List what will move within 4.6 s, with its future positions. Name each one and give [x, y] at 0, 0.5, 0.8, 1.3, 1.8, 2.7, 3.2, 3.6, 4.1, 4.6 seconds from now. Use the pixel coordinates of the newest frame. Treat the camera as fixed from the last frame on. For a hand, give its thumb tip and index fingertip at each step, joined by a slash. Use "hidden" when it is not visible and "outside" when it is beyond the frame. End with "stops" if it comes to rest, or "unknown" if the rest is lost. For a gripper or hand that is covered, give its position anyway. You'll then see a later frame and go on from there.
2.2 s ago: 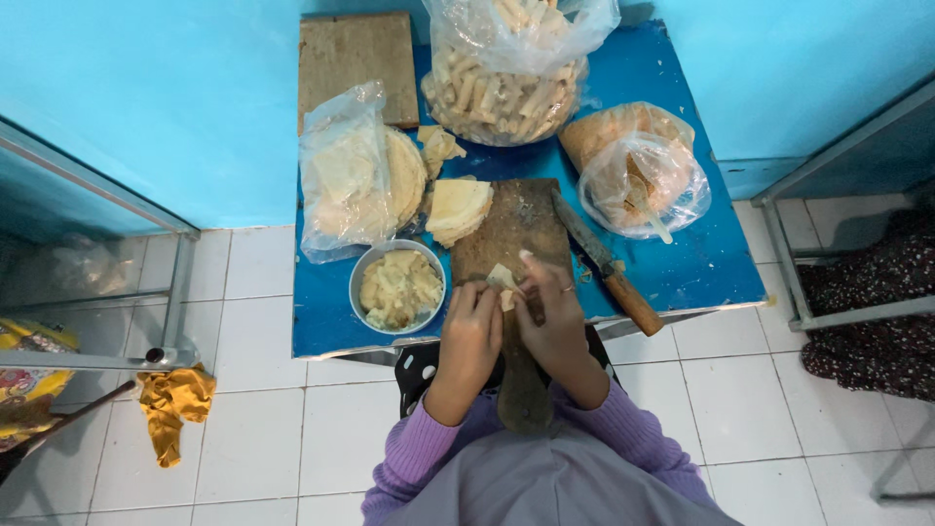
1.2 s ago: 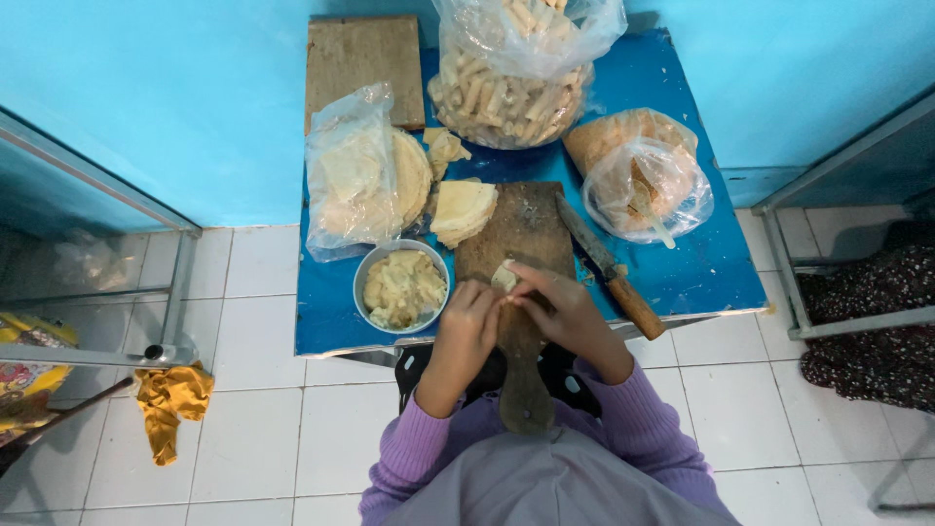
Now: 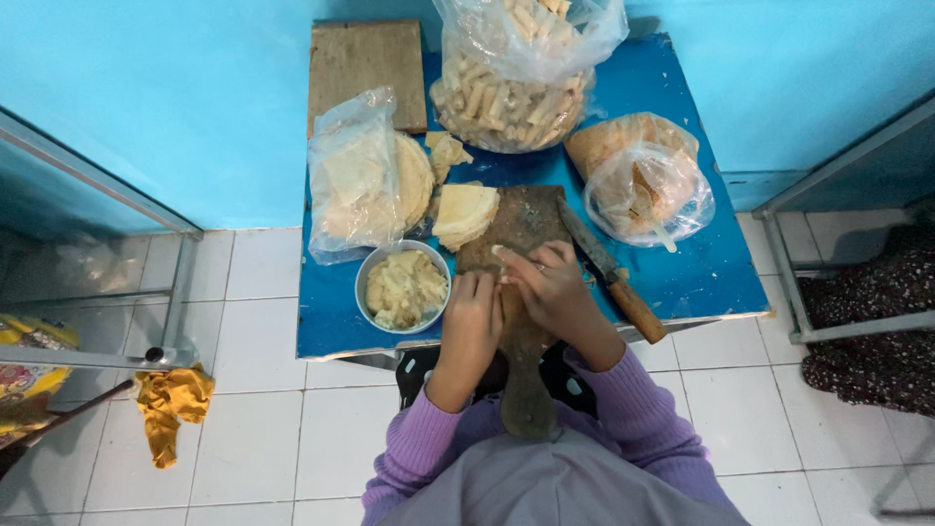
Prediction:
small spring roll: [504, 276] [504, 269] [562, 303] [579, 110] [575, 203] stops
knife with wooden handle: [609, 270] [609, 270] [609, 270] [609, 270] [604, 266] [588, 274] [569, 270] [591, 250] [573, 272] [578, 266]
left hand: [492, 294]/[492, 278] [502, 284]/[489, 251] [525, 310]/[506, 267] [533, 319]/[523, 281] [532, 318]/[524, 284] stops
right hand: [516, 281]/[500, 250] [515, 277]/[512, 229] [562, 304]/[545, 250] [629, 177]/[648, 125] [612, 303]/[625, 253] [591, 309]/[592, 275] [569, 302]/[572, 270] [591, 270]/[608, 234] [584, 290]/[582, 265] [589, 284]/[588, 261]

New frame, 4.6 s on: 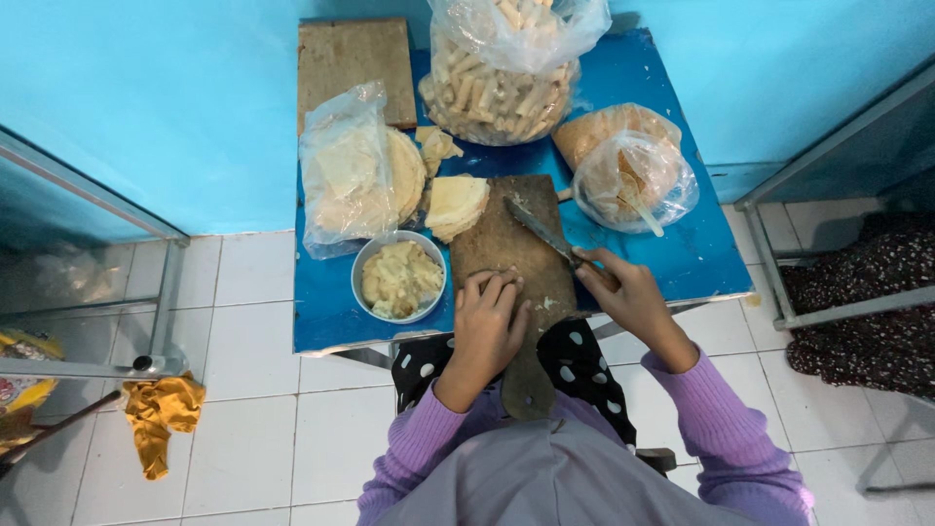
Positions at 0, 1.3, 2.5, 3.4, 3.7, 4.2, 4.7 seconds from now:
small spring roll: [564, 194] [564, 194] [564, 194] [564, 194] [565, 185] [568, 171] [671, 78]
knife with wooden handle: [570, 256] [571, 248] [571, 231] [594, 248] stops
right hand: [581, 274]/[579, 252] [581, 267]/[585, 244] [584, 235]/[572, 215] [594, 262]/[593, 229] [568, 187]/[545, 147] [569, 177]/[569, 133] [662, 80]/[734, 41]

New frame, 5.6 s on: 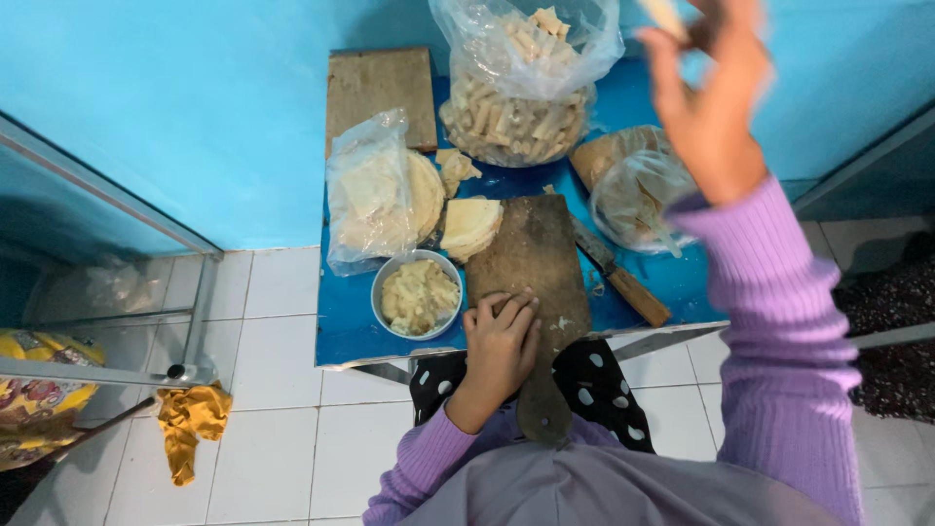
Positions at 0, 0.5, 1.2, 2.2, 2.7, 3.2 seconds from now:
small bunch of cut pastry wrappers: [470, 225] [470, 225] [480, 187] [512, 307] stops
left hand: [536, 325]/[536, 300] [537, 328]/[539, 303] [539, 331]/[539, 303] [516, 333]/[528, 314] stops
right hand: [652, 41]/outside [478, 249]/[443, 210] [489, 194]/[475, 141] [527, 330]/[544, 277] [532, 332]/[538, 287] [529, 328]/[543, 289]

